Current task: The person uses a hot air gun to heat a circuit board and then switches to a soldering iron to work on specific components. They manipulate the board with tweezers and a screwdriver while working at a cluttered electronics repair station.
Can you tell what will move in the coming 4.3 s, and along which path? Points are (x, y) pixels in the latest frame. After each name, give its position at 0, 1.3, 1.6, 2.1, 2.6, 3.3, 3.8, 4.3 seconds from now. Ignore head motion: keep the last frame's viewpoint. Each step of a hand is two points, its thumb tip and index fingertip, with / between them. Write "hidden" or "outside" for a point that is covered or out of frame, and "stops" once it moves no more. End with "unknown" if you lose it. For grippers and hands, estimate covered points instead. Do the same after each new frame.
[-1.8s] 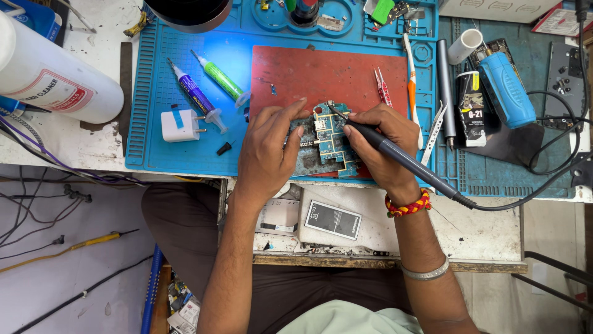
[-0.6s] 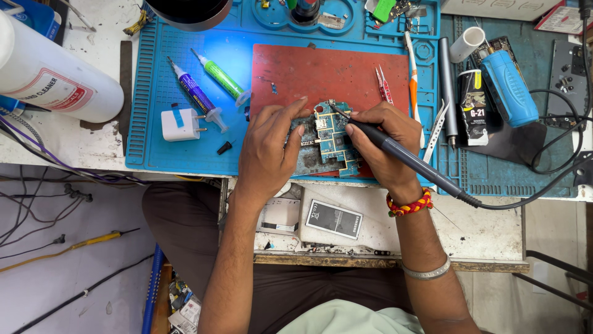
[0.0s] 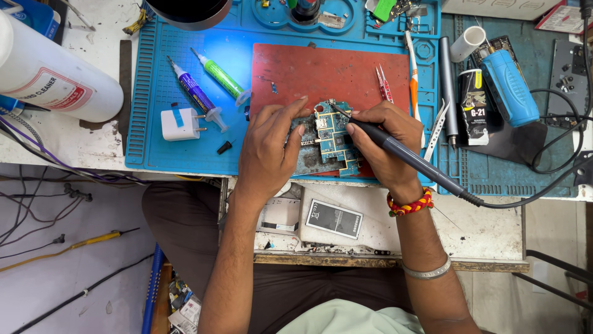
grey corded soldering iron: (408, 156) (412, 159) (413, 158) (421, 151) (413, 150) (415, 151) (419, 153) (408, 154)
left hand: (300, 127)/(305, 99) (310, 139)/(305, 98) (322, 161)/(305, 91) (320, 178)/(294, 97) (334, 179)/(301, 100) stops
right hand: (349, 125)/(355, 119) (356, 123)/(363, 116) (360, 119)/(365, 111) (360, 118)/(364, 109) (358, 119)/(365, 101) (358, 120)/(364, 106) (357, 123)/(365, 112) (348, 126)/(355, 113)

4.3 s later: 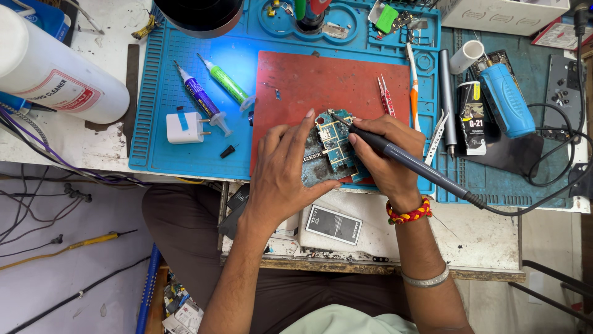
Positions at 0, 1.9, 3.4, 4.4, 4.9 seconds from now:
grey corded soldering iron: (409, 161) (400, 170) (408, 168) stops
left hand: (338, 189)/(309, 112) (338, 188)/(310, 114) (324, 191)/(313, 106) stops
right hand: (351, 134)/(358, 122) (349, 140)/(352, 126) (358, 142)/(364, 132) stops

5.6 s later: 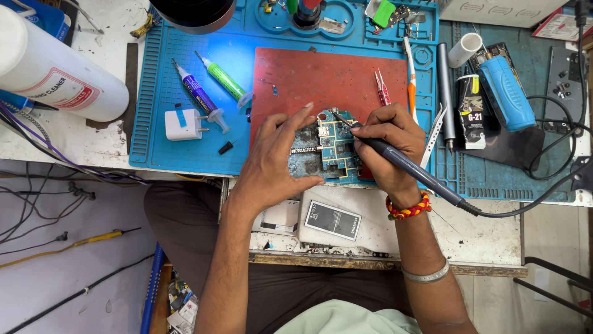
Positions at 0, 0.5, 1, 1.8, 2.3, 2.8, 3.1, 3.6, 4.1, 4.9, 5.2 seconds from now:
grey corded soldering iron: (406, 164) (423, 154) (418, 159) (398, 171) (395, 175) (395, 174) (396, 174) (396, 173) (398, 172) (409, 164) (411, 161)
right hand: (358, 142)/(358, 130) (363, 127)/(371, 121) (359, 127)/(369, 123) (357, 141)/(358, 131) (358, 144)/(354, 137) (358, 144)/(355, 135) (358, 143)/(354, 135) (359, 143)/(356, 134) (358, 143)/(356, 132) (358, 130)/(366, 124) (359, 128)/(366, 120)

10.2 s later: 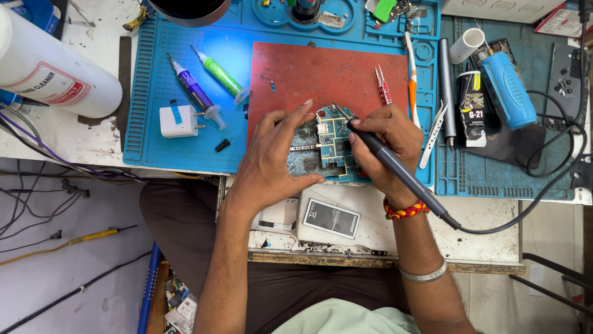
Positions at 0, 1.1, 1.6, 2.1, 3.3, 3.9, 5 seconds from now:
grey corded soldering iron: (396, 167) (402, 163) (404, 163) (401, 162) (419, 166) (404, 168) (405, 166)
teal circuit board clamped in a metal holder: (332, 143) (330, 143) (324, 135) (332, 120) (349, 124) (354, 116) (353, 115)
left hand: (322, 186)/(309, 100) (328, 184)/(307, 108) (326, 172)/(295, 115) (356, 180)/(309, 135) (335, 188)/(307, 78) (349, 185)/(307, 81) (348, 182)/(308, 80)
right hand: (352, 133)/(360, 127) (362, 124)/(372, 115) (367, 120)/(378, 112) (363, 124)/(372, 115) (365, 131)/(375, 125) (352, 143)/(358, 133) (350, 141)/(358, 132)

